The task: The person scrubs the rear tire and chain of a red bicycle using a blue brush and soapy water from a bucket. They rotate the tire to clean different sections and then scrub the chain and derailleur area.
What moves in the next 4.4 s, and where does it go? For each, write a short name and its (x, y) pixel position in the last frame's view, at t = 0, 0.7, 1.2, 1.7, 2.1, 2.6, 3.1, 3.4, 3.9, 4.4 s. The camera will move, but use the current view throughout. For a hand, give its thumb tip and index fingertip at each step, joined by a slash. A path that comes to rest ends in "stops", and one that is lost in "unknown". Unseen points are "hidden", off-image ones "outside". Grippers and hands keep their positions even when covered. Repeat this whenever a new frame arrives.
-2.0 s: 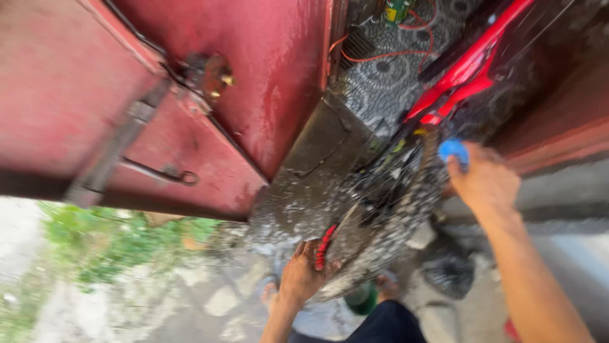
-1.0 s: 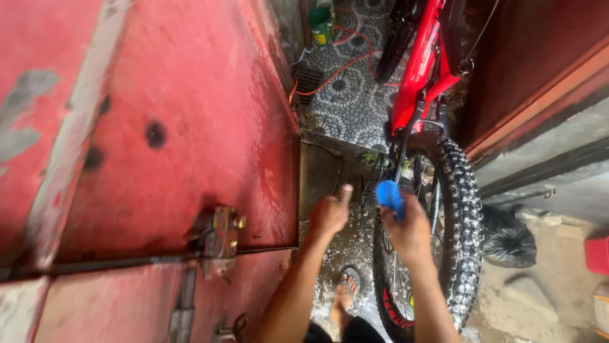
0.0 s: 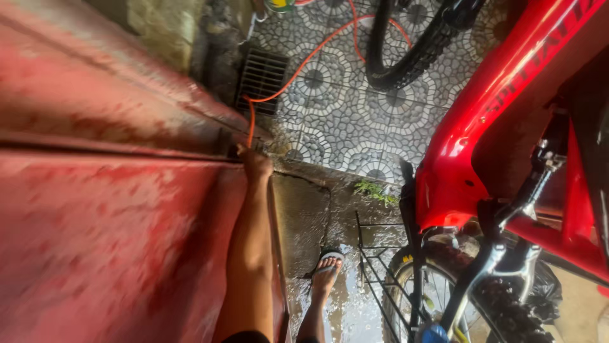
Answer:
blue scrub brush: (434, 334) outside outside outside outside outside outside outside outside outside
orange water hose: (271, 98) (283, 159) (400, 316) (310, 284) outside hidden hidden hidden hidden outside
red bicycle: (471, 200) (471, 200) (471, 200) (439, 228) (446, 230) (427, 253) (432, 273) (431, 278) (451, 256) (451, 256)
left hand: (266, 149)/(252, 150) (256, 190)/(271, 213) (332, 302)/(334, 331) (279, 268)/(278, 284) outside outside unknown
right hand: (456, 328)/(468, 312) outside outside outside outside outside outside outside outside outside

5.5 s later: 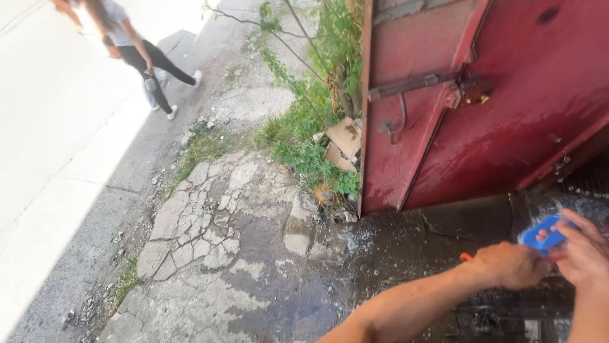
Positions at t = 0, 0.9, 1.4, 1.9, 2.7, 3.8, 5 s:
blue scrub brush: (545, 235) outside (603, 312) (575, 322) (584, 315) outside outside
orange water hose: (468, 257) (579, 279) (600, 285) (581, 295) (558, 286) (541, 265) (554, 258)
left hand: (549, 268)/(540, 264) outside outside outside (582, 195)/outside (590, 289)/outside outside/(606, 273)
right hand: (559, 223)/(565, 207) outside outside/(589, 289) (605, 285)/(575, 294) (600, 276)/(578, 288) outside outside

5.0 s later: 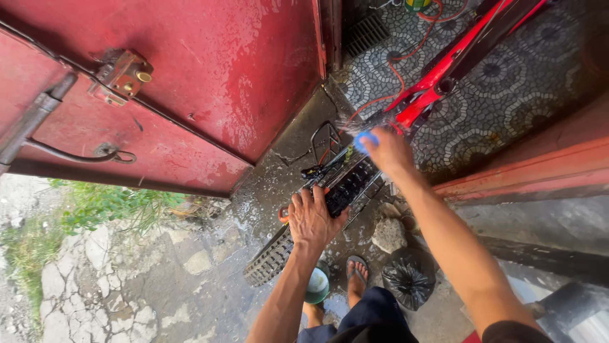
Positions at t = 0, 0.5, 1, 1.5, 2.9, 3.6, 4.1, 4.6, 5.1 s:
blue scrub brush: (365, 142) (372, 143) (333, 159) (353, 148) (356, 150) (367, 151) (399, 157) (404, 159) (391, 155)
orange water hose: (284, 213) (277, 215) (272, 218) (286, 210) (252, 254) (298, 158) (310, 166) (324, 163) (311, 174)
left hand: (347, 211)/(319, 194) (345, 216)/(311, 199) (340, 218)/(308, 205) (274, 191)/(274, 199) (251, 298)/(254, 306) (307, 163)/(289, 184) (337, 181)/(319, 184) (347, 189)/(328, 192) (331, 200)/(312, 200)
right hand: (363, 140)/(375, 138) (367, 139)/(378, 135) (328, 163)/(335, 155) (348, 145)/(357, 141) (350, 146)/(360, 141) (363, 137)/(368, 138) (398, 143)/(402, 142) (402, 144)/(406, 141) (387, 144)/(394, 138)

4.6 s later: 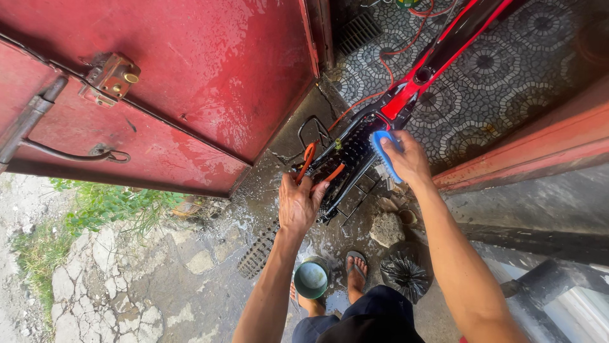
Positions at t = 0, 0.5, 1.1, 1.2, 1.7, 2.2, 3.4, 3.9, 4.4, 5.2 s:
blue scrub brush: (386, 154) (374, 151) (365, 138) (336, 150) (320, 156) (323, 154) (371, 148) (353, 173) (354, 151) (356, 203)
orange water hose: (307, 159) (295, 170) (293, 170) (295, 170) (295, 167) (299, 164) (309, 158) stops
red bicycle: (388, 112) (387, 113) (382, 115) (379, 116) (378, 115) (374, 116) (387, 111) (384, 110) (381, 119) (383, 118)
left hand: (329, 184)/(312, 188) (314, 195)/(297, 195) (312, 198)/(295, 201) (315, 197)/(296, 198) (315, 194)/(297, 196) (323, 188)/(304, 191) (328, 178)/(308, 179) (330, 171)/(312, 170) (330, 173)/(312, 170) (331, 173)/(313, 175)
right hand: (383, 140)/(389, 137) (369, 140)/(378, 134) (358, 134)/(364, 134) (333, 149)/(339, 144) (316, 161)/(317, 152) (323, 152)/(328, 143) (385, 130)/(376, 135) (355, 160)/(351, 167) (356, 146)/(358, 156) (362, 187)/(362, 194)

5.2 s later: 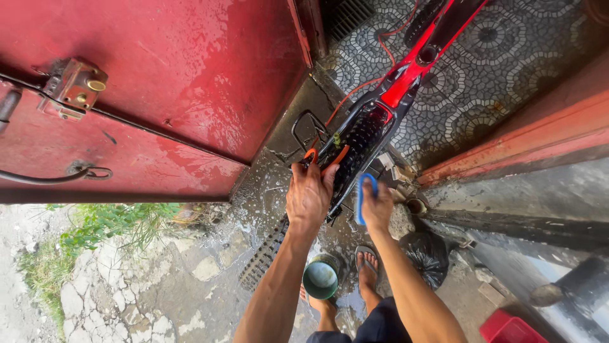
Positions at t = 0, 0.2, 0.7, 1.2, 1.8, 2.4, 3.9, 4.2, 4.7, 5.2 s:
blue scrub brush: (365, 197) (372, 187) (353, 178) (367, 158) (348, 136) (344, 135) (311, 168) (347, 140) (347, 149) (333, 153)
orange water hose: (312, 155) (311, 155) (313, 155) (315, 153) (311, 161) (299, 163) (293, 173) (291, 166) stops
red bicycle: (386, 103) (387, 101) (389, 95) (393, 87) (388, 98) (372, 101) (360, 113) (349, 104) (346, 110) (347, 108)
left hand: (337, 167)/(317, 172) (332, 169)/(314, 165) (331, 171)/(311, 173) (327, 175)/(310, 179) (326, 189)/(307, 194) (328, 191)/(306, 193) (335, 195)/(313, 203) (332, 189)/(309, 199) stops
right hand: (371, 179)/(370, 186) (381, 175)/(376, 183) (366, 159)/(356, 165) (381, 139)/(367, 148) (337, 135)/(349, 133) (339, 136)/(348, 127) (308, 162)/(315, 152) (341, 149)/(350, 137) (340, 155)/(356, 141) (330, 160)/(338, 148)

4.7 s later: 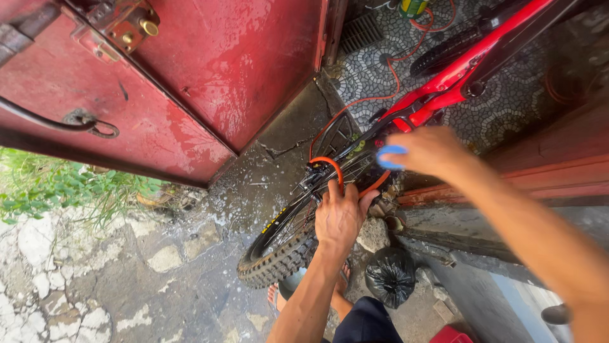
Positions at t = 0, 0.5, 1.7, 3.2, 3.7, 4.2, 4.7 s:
blue scrub brush: (391, 157) (372, 159) (383, 153) (411, 135) (357, 145) (408, 124) (427, 122)
orange water hose: (334, 165) (336, 166) (340, 166) (354, 165) (356, 166) (359, 156) (348, 160)
red bicycle: (407, 118) (409, 117) (418, 120) (456, 107) (453, 109) (456, 107) (459, 102)
left hand: (376, 194)/(350, 199) (377, 193)/(351, 199) (377, 193)/(351, 199) (369, 192)/(346, 196) (375, 189)/(350, 193) (385, 176)/(353, 179) (367, 184)/(338, 191)
right hand: (385, 161)/(399, 151) (370, 165)/(377, 154) (376, 155)/(385, 147) (410, 128)/(415, 138) (363, 141)/(371, 134) (406, 119)/(410, 122) (418, 111)/(423, 120)

